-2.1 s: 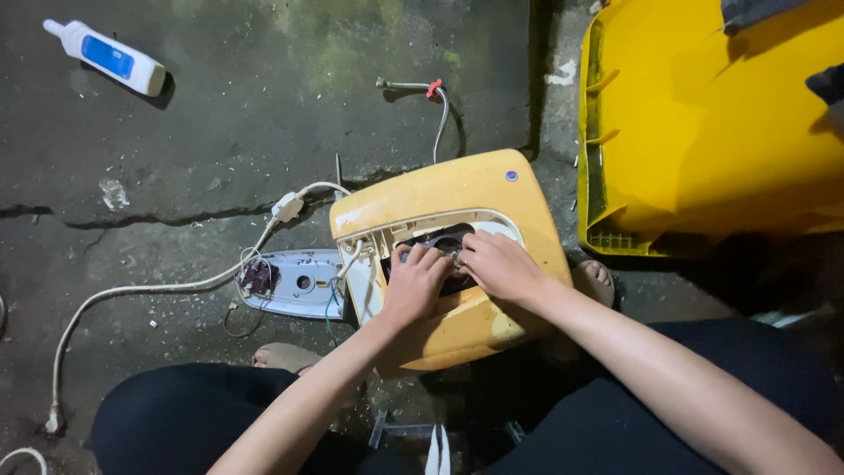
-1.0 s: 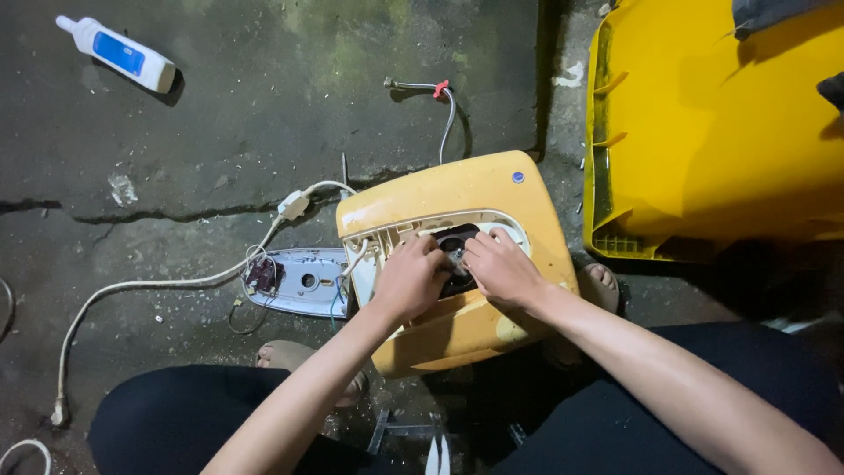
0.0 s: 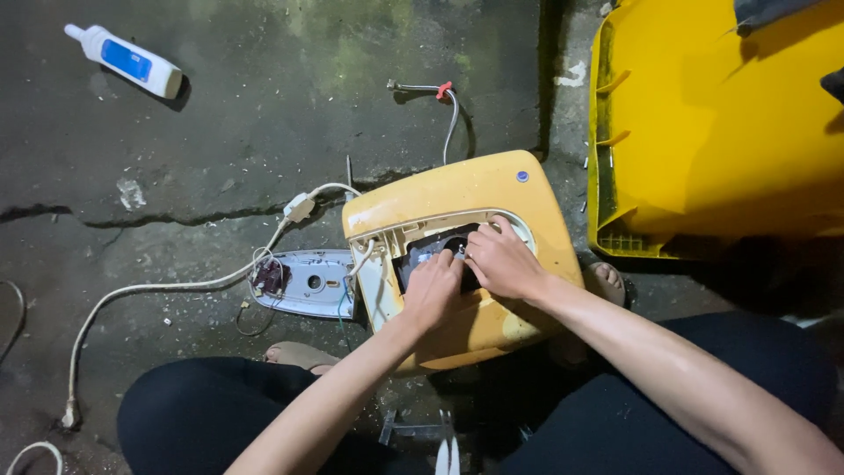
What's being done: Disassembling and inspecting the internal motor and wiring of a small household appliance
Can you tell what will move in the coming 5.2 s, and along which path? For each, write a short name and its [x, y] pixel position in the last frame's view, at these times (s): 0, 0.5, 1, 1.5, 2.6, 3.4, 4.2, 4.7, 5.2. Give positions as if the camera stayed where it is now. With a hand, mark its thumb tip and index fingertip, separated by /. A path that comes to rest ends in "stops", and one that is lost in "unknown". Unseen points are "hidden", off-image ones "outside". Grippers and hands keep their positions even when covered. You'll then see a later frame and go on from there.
right hand: [466, 259]/[474, 254] [467, 261]/[476, 256] [466, 261]/[475, 256] [467, 260]/[475, 255] [482, 250]/[485, 243] [476, 256]/[479, 250] [473, 272]/[479, 269] stops

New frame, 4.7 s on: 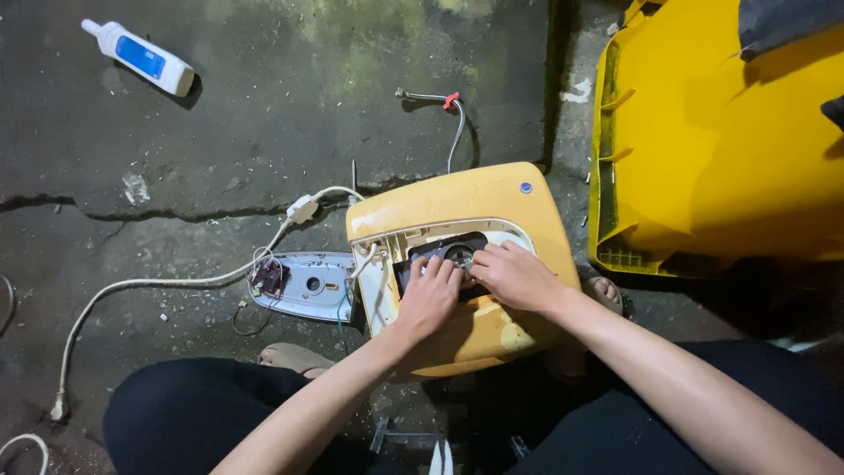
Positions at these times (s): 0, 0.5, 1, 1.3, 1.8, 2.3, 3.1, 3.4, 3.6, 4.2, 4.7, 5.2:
left hand: [460, 279]/[456, 276] [456, 279]/[456, 274] [459, 277]/[458, 275] [457, 277]/[458, 274] [459, 277]/[460, 272] [458, 271]/[460, 267] [455, 274]/[457, 267] [455, 273]/[455, 269] [455, 273]/[459, 263] [455, 269]/[456, 265] [433, 321]/[441, 300] [398, 334]/[416, 323]

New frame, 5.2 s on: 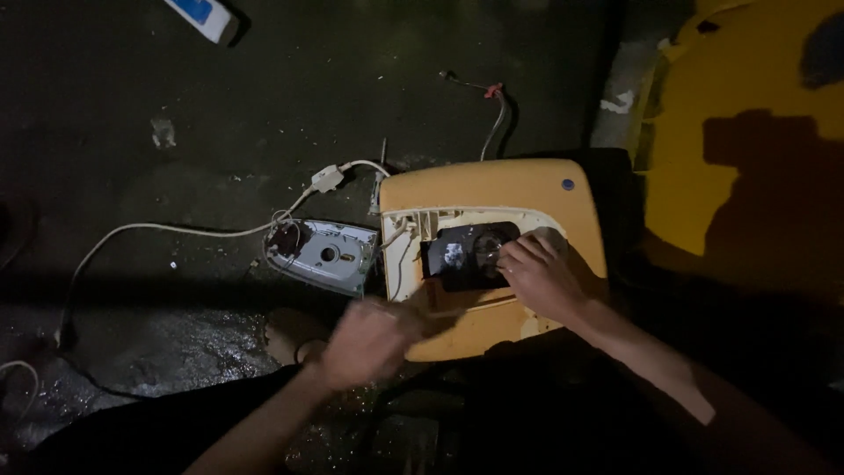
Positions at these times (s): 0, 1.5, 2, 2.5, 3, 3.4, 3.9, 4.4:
small flat metal bracket: hidden hidden hidden [452, 252] [490, 230] [487, 254] stops
left hand: [420, 326]/[439, 318] [354, 278]/[352, 285] [317, 196]/[311, 218] [448, 248]/[433, 243] [477, 239]/[475, 233] [484, 263]/[485, 260] [476, 275]/[479, 265] [478, 269]/[479, 268]

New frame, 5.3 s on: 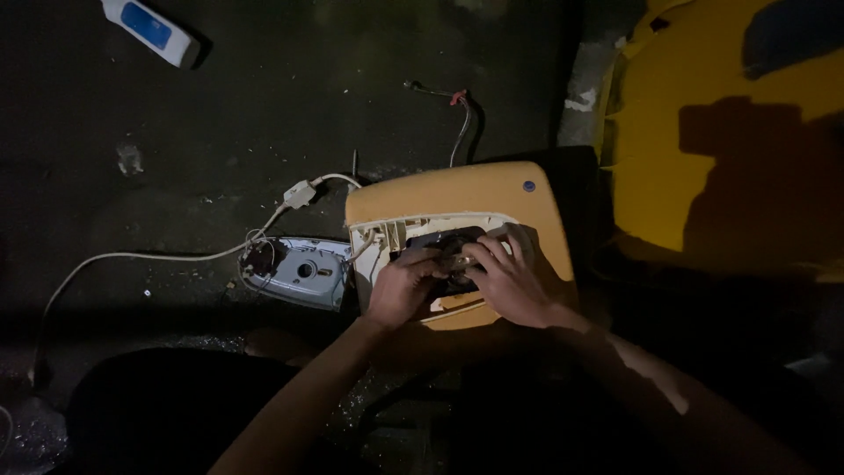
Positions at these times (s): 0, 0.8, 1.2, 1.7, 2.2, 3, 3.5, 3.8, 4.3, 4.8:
small flat metal bracket: [456, 264] [465, 255] [473, 257] [469, 258] [464, 260] [457, 259] stops
left hand: [438, 273]/[442, 272] [452, 256]/[461, 249] [455, 258]/[470, 251] [449, 255]/[461, 245] [452, 263]/[451, 247] [453, 268]/[449, 259] [447, 288]/[433, 254] [435, 287]/[431, 266] [428, 297]/[425, 280] [367, 297]/[366, 278]

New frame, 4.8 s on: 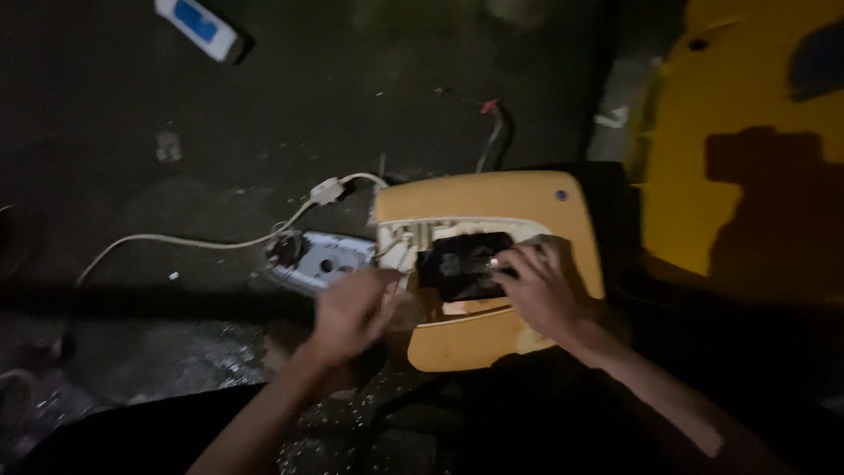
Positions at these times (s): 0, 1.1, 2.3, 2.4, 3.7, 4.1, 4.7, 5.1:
small metal nut: hidden hidden [310, 236] [315, 237] [479, 268] [481, 266] [480, 265] [481, 273]
left hand: [399, 295]/[400, 276] [344, 291]/[342, 287] [312, 231]/[309, 234] [306, 217]/[303, 217] [478, 276]/[480, 267] [480, 276]/[484, 256] [482, 266]/[475, 260] [474, 281]/[480, 274]
right hand: [507, 285]/[497, 280] [499, 282]/[501, 264] [475, 275]/[479, 276] [482, 286]/[479, 273] [492, 283]/[482, 283] [491, 284]/[485, 284] [494, 285]/[487, 285] [492, 289]/[485, 291]

